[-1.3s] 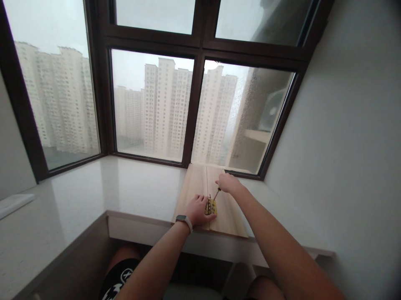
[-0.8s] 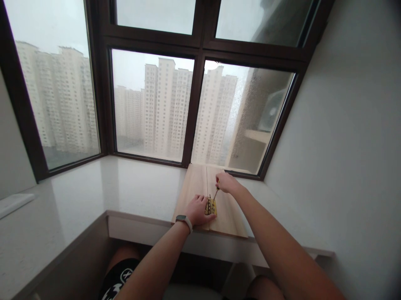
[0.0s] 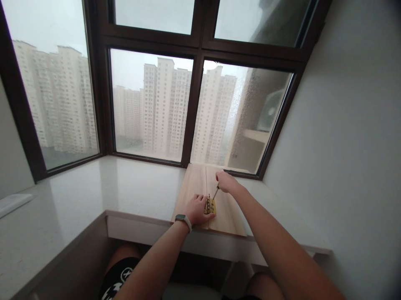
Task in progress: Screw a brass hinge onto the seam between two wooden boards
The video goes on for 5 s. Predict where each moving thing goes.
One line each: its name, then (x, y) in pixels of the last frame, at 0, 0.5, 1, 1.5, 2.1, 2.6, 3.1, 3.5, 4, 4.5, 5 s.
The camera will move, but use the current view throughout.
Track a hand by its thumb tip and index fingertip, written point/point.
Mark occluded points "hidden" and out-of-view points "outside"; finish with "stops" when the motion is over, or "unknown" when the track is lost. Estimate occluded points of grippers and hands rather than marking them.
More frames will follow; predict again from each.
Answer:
right hand: (219, 185)/(217, 180) (215, 178)/(221, 179) (217, 184)/(218, 179) stops

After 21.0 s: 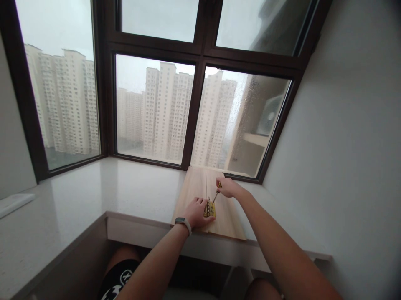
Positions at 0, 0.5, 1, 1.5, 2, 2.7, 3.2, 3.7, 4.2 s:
right hand: (218, 191)/(218, 187) (217, 183)/(225, 184) (220, 191)/(220, 189) (218, 183)/(225, 184) (219, 191)/(218, 188) (219, 192)/(218, 189) (216, 184)/(224, 185) (218, 194)/(217, 190) (218, 189)/(222, 187)

